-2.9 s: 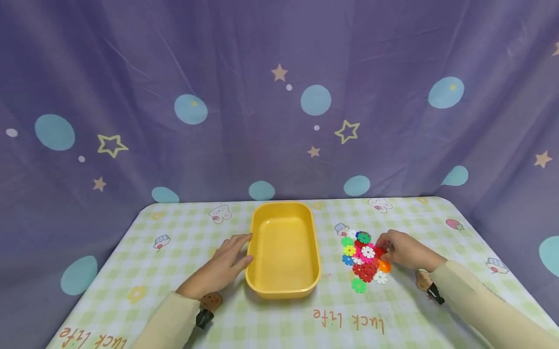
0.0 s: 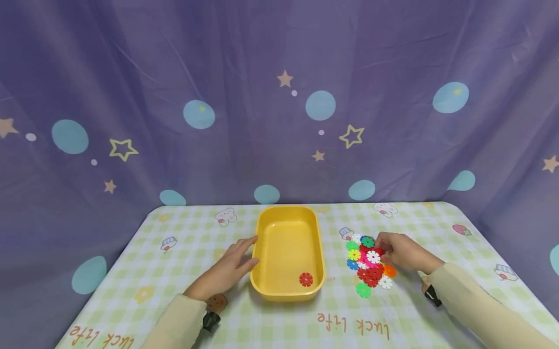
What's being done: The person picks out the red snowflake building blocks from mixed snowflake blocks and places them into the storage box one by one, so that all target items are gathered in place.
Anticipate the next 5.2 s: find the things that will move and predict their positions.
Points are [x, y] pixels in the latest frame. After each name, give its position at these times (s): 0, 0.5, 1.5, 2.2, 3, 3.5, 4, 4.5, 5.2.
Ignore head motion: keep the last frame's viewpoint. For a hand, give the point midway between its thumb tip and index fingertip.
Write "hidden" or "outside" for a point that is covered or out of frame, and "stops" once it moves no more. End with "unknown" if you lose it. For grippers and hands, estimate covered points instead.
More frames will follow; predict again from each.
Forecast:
red snowflake block: [380, 251] [360, 238] [305, 265] stops
red snowflake block: hidden hidden hidden hidden [370, 260] [320, 247] [304, 249] stops
right hand: [372, 255] [353, 239] [298, 259] [360, 265] [363, 264] [313, 248] [295, 248] [315, 234] [358, 272]

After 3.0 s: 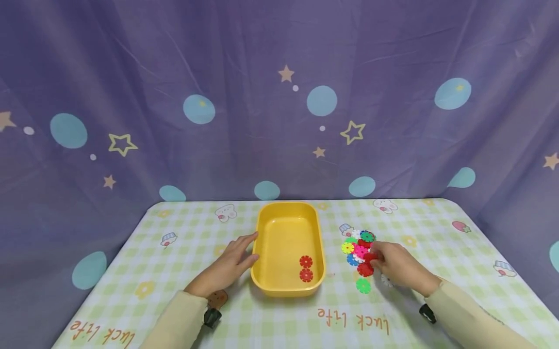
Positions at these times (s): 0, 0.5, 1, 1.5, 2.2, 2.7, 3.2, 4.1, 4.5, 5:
red snowflake block: [370, 257] [321, 243] [304, 245] stops
red snowflake block: hidden hidden hidden hidden [368, 262] [369, 262] [335, 233] [301, 233] stops
right hand: [363, 260] [314, 245] [296, 245] [315, 230] [358, 269] [360, 267] [329, 234] [292, 231] [300, 219] [360, 248]

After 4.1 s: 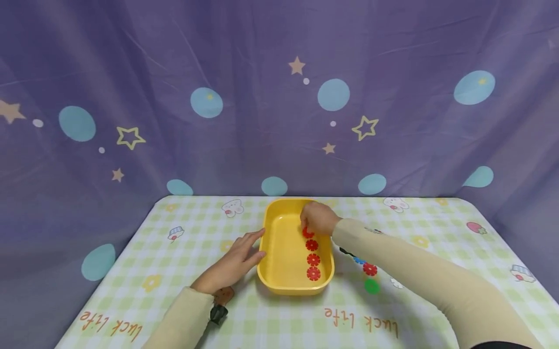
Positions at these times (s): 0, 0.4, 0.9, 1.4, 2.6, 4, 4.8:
red snowflake block: hidden hidden [374, 244] [367, 242] [307, 223] stops
red snowflake block: hidden hidden hidden hidden hidden [365, 242] [338, 234]
right hand: [300, 229] [308, 217] [370, 248] [365, 243] [300, 218] [361, 246] [330, 236]

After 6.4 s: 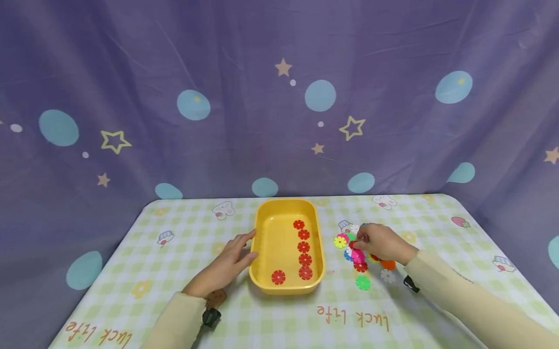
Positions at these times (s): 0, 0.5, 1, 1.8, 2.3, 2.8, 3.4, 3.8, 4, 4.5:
red snowflake block: [355, 244] [346, 236] [323, 235] [282, 258] [277, 260] stops
right hand: [348, 244] [341, 237] [316, 234] [273, 259] [282, 238] [353, 266] [355, 269] [354, 267] [354, 265] [348, 262]

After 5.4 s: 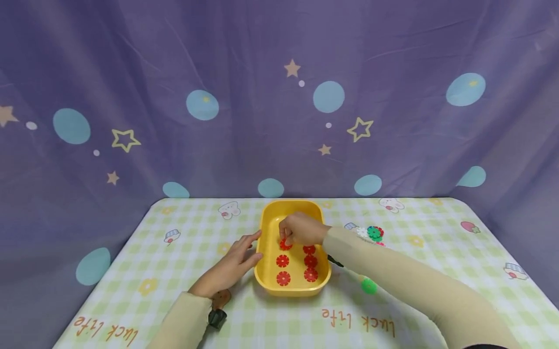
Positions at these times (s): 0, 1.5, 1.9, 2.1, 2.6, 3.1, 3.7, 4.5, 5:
red snowflake block: hidden [381, 257] [330, 233] [317, 230] [288, 230] [282, 234] [286, 229] [285, 235] [285, 235]
right hand: [278, 243] [375, 255] [326, 233] [311, 230] [283, 229] [279, 238] [275, 233] [336, 215] [370, 232]

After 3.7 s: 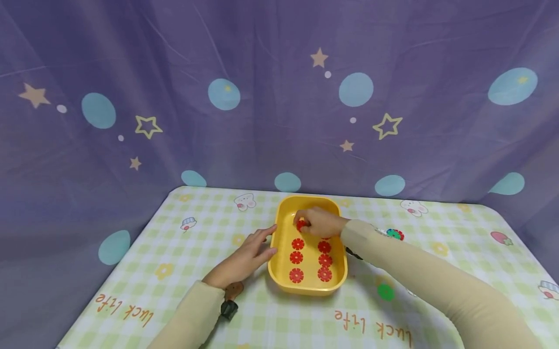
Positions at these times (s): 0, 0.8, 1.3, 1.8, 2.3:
red snowflake block: [402, 236] [402, 236] [401, 233] [374, 214] [305, 219]
right hand: [290, 229] [356, 215] [390, 235] [367, 214] [298, 215]

